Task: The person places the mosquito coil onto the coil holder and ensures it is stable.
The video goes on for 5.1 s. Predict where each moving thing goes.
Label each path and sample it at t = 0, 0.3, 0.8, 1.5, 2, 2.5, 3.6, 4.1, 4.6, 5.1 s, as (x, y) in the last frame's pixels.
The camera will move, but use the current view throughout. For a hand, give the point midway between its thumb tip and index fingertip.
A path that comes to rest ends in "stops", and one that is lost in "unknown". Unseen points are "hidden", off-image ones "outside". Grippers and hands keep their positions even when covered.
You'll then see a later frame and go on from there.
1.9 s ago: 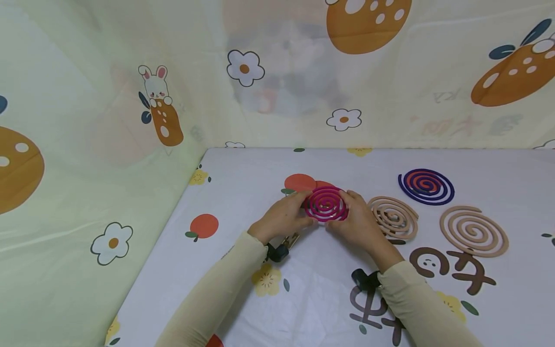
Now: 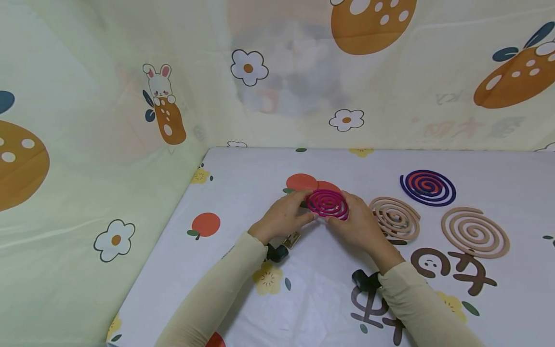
tan mosquito coil: (476, 232) (476, 232) (476, 232) (476, 232) (476, 232) (473, 229) (463, 252) (457, 263) (450, 269) (442, 276)
small metal coil holder: (292, 239) (292, 239) (292, 239) (292, 239) (292, 239) (292, 239) (296, 240) (310, 252) (318, 256) (320, 257)
left hand: (323, 202) (323, 202) (317, 193) (297, 187) (288, 194) (293, 214) (306, 241) (321, 251) (323, 254) (322, 256)
right hand: (341, 203) (341, 202) (341, 196) (398, 193) (454, 206) (471, 217) (469, 239) (470, 250) unknown

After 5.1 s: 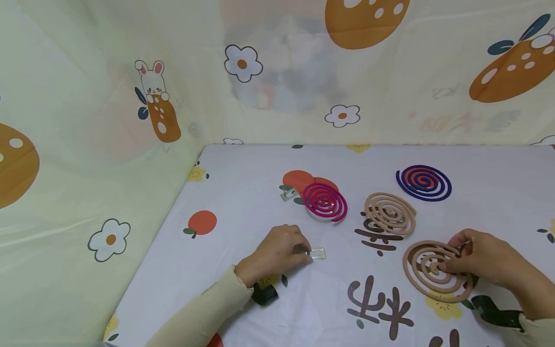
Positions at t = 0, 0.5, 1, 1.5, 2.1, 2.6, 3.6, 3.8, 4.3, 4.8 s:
tan mosquito coil: (438, 271) (428, 275) (429, 276) (423, 276) (401, 274) (389, 271) (376, 269) (373, 267) (368, 265) (362, 264)
small metal coil holder: (317, 254) (323, 258) (322, 257) (325, 259) (335, 263) (345, 266) (353, 270) (353, 270) hidden hidden
left hand: (319, 253) (324, 255) (318, 259) (321, 263) (330, 270) (338, 274) (345, 282) (346, 283) unknown
right hand: (448, 253) (441, 256) (441, 256) (430, 254) (418, 252) (405, 248) (391, 245) (389, 245) (383, 244) (378, 243)

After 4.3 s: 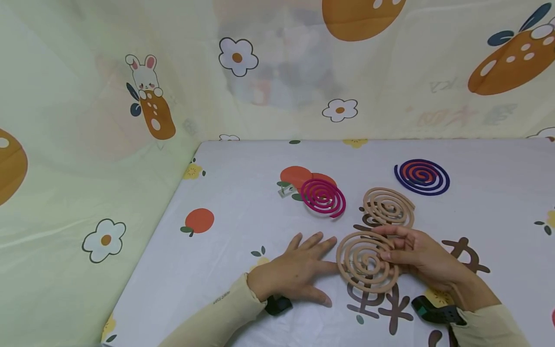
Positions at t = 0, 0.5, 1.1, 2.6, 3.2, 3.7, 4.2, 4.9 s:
tan mosquito coil: (368, 261) (362, 260) (360, 260) (355, 258) (356, 259) (356, 262) stops
right hand: (382, 240) (377, 239) (375, 240) (371, 238) (371, 239) (371, 241) stops

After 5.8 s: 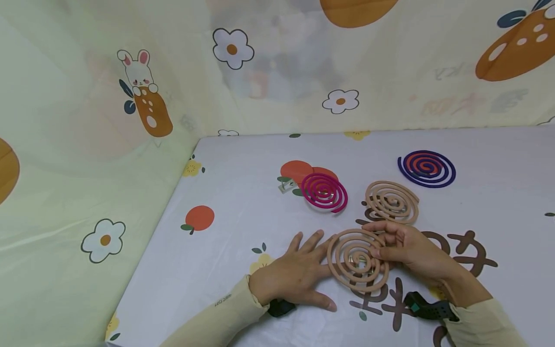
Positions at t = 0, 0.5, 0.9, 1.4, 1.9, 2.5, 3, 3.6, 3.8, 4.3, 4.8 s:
right hand: (373, 238) (371, 236) (373, 235) (374, 235) (371, 237) (364, 237) (365, 239) (365, 235) (365, 235) (370, 256) (374, 259)

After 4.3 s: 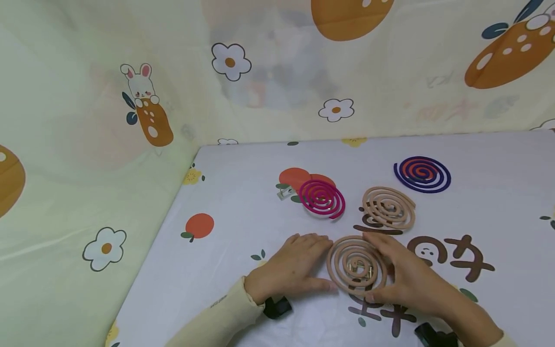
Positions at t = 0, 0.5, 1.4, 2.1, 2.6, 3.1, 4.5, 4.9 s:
tan mosquito coil: (357, 266) (358, 265) (367, 260) (394, 261) (404, 260) stops
left hand: (342, 260) (345, 259) (354, 255) (378, 254) (388, 254) (390, 253) unknown
right hand: (368, 261) (372, 264) (381, 260) (407, 261) (417, 263) (421, 261) stops

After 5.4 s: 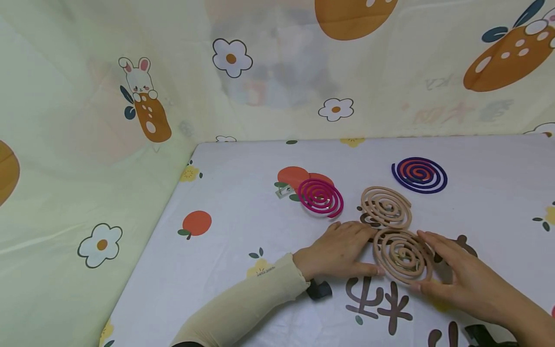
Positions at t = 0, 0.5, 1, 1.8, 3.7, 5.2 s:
dark blue mosquito coil: (420, 175) (420, 175) (420, 175) (420, 176) hidden (371, 223)
small metal coil holder: (284, 192) (284, 192) (284, 192) (284, 191) (304, 236) (327, 255)
left hand: (386, 249) (380, 248) (340, 225) (292, 186) (309, 233) (331, 253)
right hand: (419, 255) (419, 247) (429, 229) (440, 169) unknown

